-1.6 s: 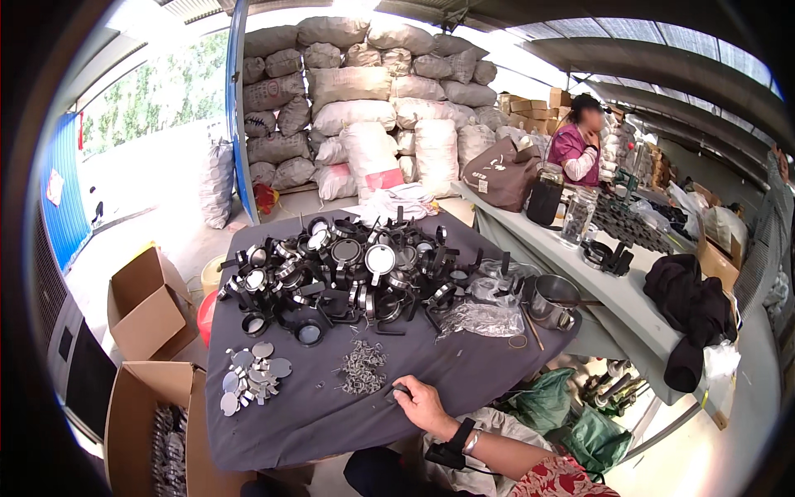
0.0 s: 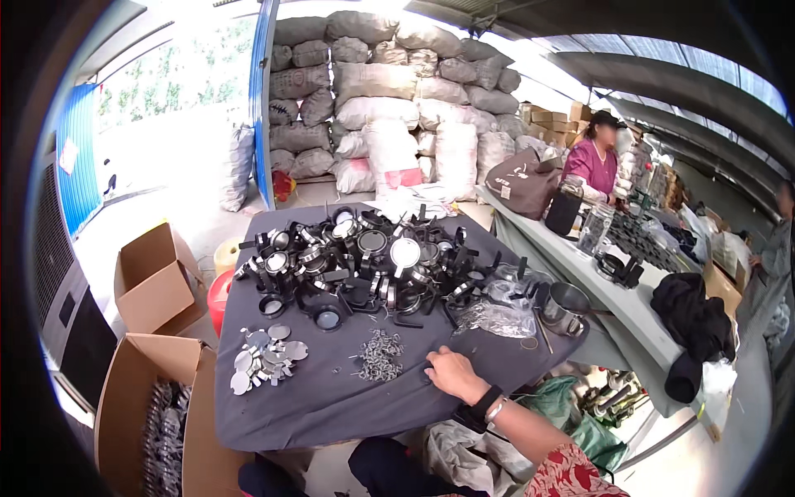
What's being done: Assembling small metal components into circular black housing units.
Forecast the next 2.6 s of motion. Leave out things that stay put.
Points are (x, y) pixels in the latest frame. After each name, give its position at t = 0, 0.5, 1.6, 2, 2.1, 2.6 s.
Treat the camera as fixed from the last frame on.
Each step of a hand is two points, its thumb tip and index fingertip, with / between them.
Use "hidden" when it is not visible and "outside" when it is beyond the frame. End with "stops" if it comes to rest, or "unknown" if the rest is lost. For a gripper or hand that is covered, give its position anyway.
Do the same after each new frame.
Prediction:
black circular housing with handle: hidden hidden (295, 443) (338, 417) (338, 407) (320, 379)
left hand: (164, 443)/(161, 434) (163, 447)/(164, 441) (265, 449)/(281, 450) (310, 441)/(293, 422) (324, 433)/(312, 405) (328, 401)/(316, 380)
right hand: (429, 372)/(431, 360) (427, 374)/(430, 365) (309, 434)/(299, 415) (339, 402)/(326, 401) (333, 394)/(323, 390) (287, 346)/(289, 341)

